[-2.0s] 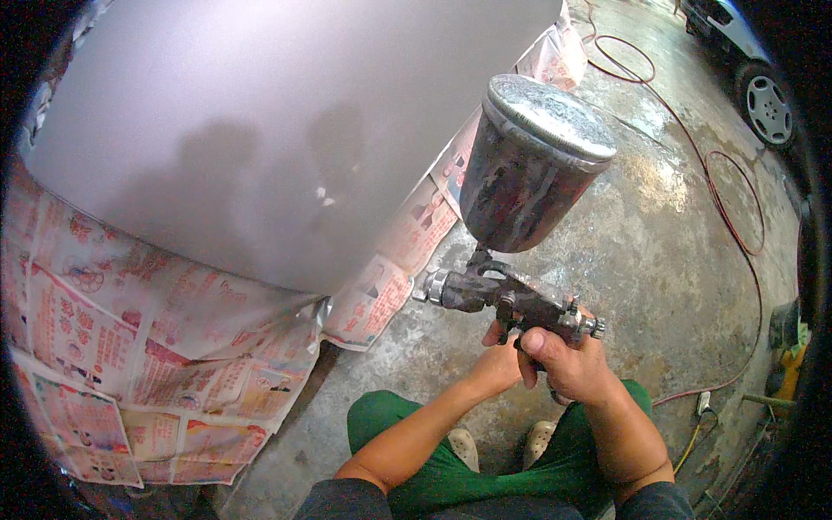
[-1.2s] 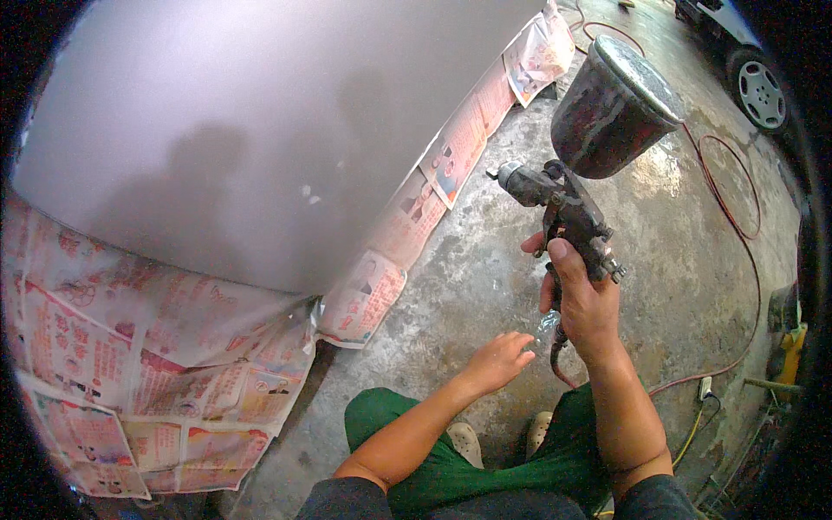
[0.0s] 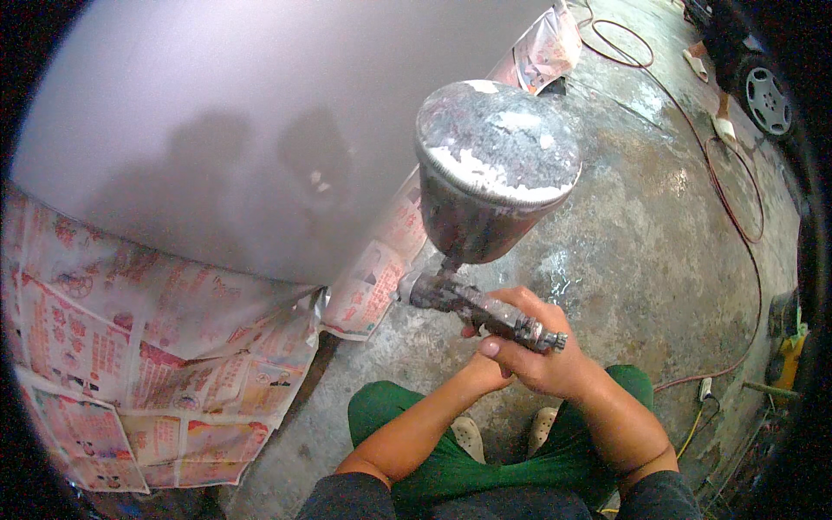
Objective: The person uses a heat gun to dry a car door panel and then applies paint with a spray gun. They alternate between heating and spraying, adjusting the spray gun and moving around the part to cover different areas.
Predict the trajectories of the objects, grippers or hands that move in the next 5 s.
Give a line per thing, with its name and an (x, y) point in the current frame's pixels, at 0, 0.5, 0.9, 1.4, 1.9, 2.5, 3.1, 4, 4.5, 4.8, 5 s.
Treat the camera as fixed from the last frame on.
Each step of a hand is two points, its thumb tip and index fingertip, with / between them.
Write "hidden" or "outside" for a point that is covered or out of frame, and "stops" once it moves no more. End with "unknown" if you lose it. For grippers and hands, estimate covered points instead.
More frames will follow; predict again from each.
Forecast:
metal spray gun with paint cup: (476, 240) (517, 218) (607, 178) (434, 239) (420, 241) (475, 243) (488, 230) (504, 214) (505, 218) (513, 206) (514, 218)
right hand: (475, 352)/(477, 310) (493, 322)/(507, 291) (557, 255)/(563, 227) (462, 343)/(464, 283) (453, 319)/(441, 269) (674, 358)/(690, 337) unknown

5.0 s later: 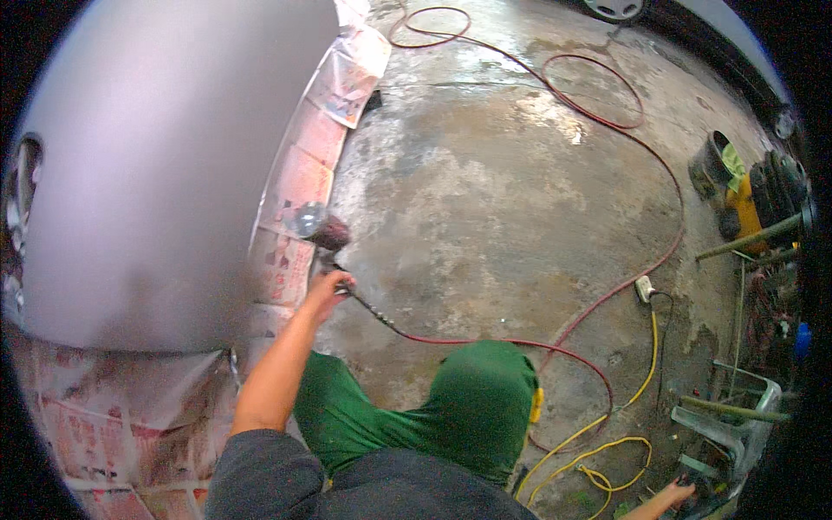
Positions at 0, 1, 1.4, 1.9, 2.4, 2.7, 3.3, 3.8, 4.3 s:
metal spray gun with paint cup: (328, 243) (382, 315) (358, 315) (339, 335) (340, 333) stops
black heat gun: (702, 484) (451, 129) (312, 212) (265, 261) (263, 262) (262, 265) (267, 248) (267, 273) (273, 264)
left hand: (345, 275)/(347, 276) (402, 341)/(404, 344) (383, 330)/(388, 334) (368, 348)/(374, 353) stops
right hand: (699, 480)/(697, 477) (440, 219)/(461, 196) (332, 264)/(342, 244) (293, 293)/(292, 269) (290, 295)/(289, 273) (290, 297)/(291, 274) (288, 289)/(290, 264) (295, 301)/(294, 276) (301, 297)/(301, 270)

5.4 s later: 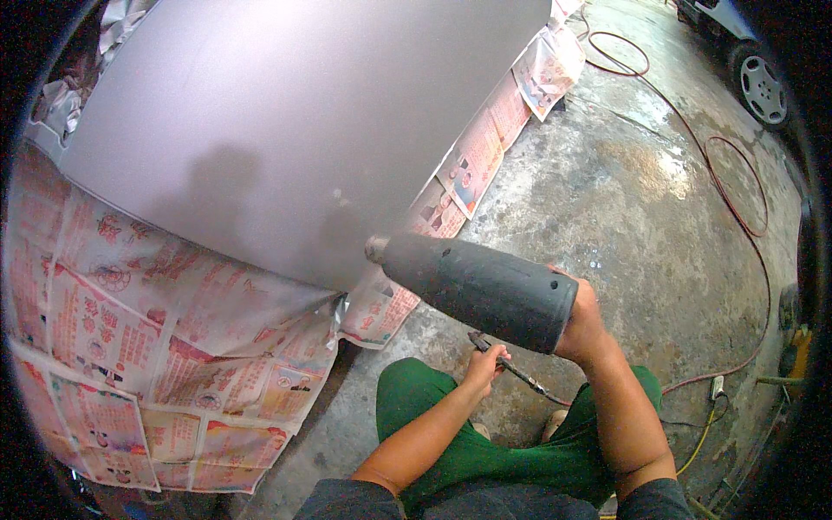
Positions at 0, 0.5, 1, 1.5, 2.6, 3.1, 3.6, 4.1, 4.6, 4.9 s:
metal spray gun with paint cup: (480, 341) (477, 322) (476, 321) (475, 322) (475, 338) hidden hidden hidden (480, 347) (475, 325)
black heat gun: (478, 286) (490, 260) (506, 227) (517, 216) (473, 266) (467, 278) (503, 282) (461, 278) (464, 285) (495, 250)
right hand: (522, 320)/(525, 283) (512, 316)/(522, 284) (518, 284)/(529, 260) (527, 272)/(534, 250) (512, 307)/(520, 273) (496, 319)/(501, 281) (478, 325)/(488, 285) (495, 313)/(502, 282) (510, 317)/(511, 279) (517, 300)/(530, 269)

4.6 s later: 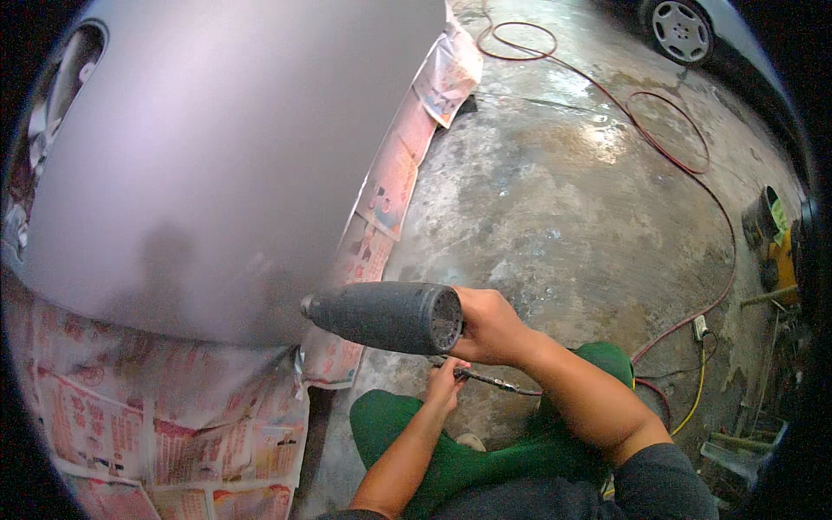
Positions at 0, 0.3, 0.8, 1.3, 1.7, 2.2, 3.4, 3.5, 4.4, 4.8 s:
metal spray gun with paint cup: (439, 363) (429, 343) (428, 343) (427, 344) (434, 360) (426, 345) (432, 335) stops
black heat gun: (386, 317) (408, 277) (397, 282) (394, 280) (383, 302) (389, 284) (395, 271) (398, 268) (395, 286) (397, 286)
right hand: (438, 336)/(430, 301) (442, 318)/(447, 286) (434, 329)/(431, 294) (426, 326)/(426, 294) (430, 340)/(425, 309) (430, 332)/(428, 299) (429, 309)/(429, 285) (429, 308)/(429, 285) (434, 321)/(434, 291) (435, 324)/(435, 291)

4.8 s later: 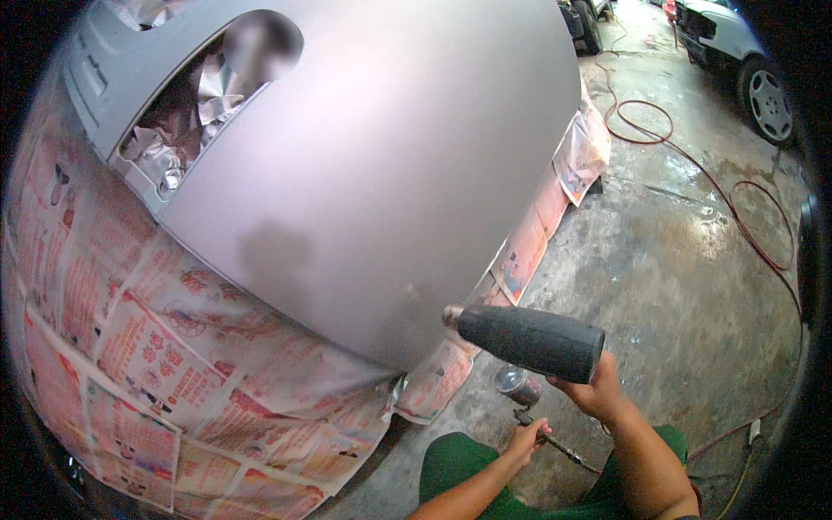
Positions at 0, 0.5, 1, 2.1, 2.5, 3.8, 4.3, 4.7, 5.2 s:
metal spray gun with paint cup: (523, 398) (525, 401) (524, 400) (509, 389) (518, 376) hidden (536, 311) (589, 322) (604, 293)
black heat gun: (529, 341) (525, 346) (529, 343) (567, 315) (746, 242) hidden hidden hidden hidden
left hand: (543, 420)/(544, 428) (542, 420)/(545, 429) (544, 423)/(545, 429) (528, 409)/(530, 414) (530, 393)/(531, 397) (524, 342)/(524, 349) (540, 335)/(537, 339) (605, 354)/(601, 355) (562, 352)/(551, 331)
right hand: (551, 380)/(558, 352) (553, 381)/(556, 356) (555, 379)/(560, 355) (573, 354)/(584, 318) (734, 303)/(746, 279) unknown

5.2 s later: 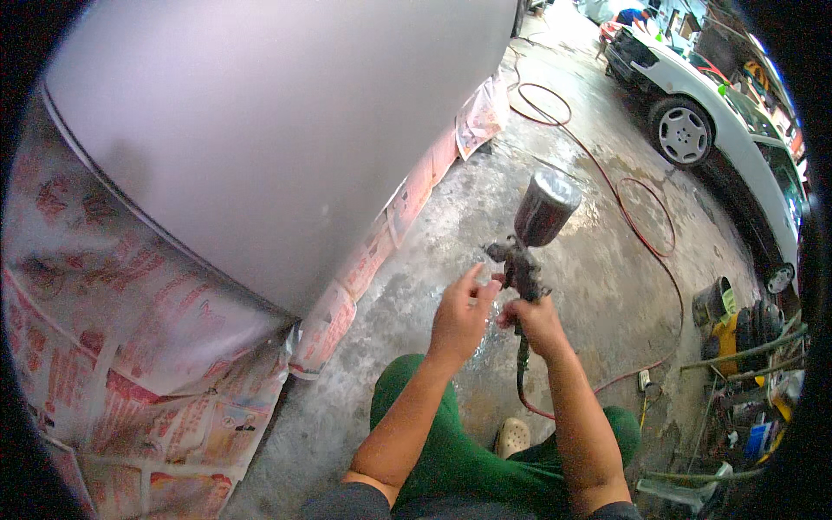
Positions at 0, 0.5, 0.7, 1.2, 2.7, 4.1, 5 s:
metal spray gun with paint cup: (533, 237) (502, 267) (494, 284) (498, 292) (493, 247) (483, 239) (517, 192)
left hand: (496, 290)/(476, 270) (498, 349)/(502, 343) (495, 354)/(502, 351) (494, 355)/(503, 358) (490, 348)/(493, 344) (493, 345)/(500, 346) (474, 354)/(474, 352)
right hand: (512, 303)/(500, 282) (488, 298)/(485, 310) (478, 305)/(479, 320) (481, 317)/(486, 320) (494, 289)/(485, 298) (496, 308)/(482, 302) (487, 250)/(494, 245)

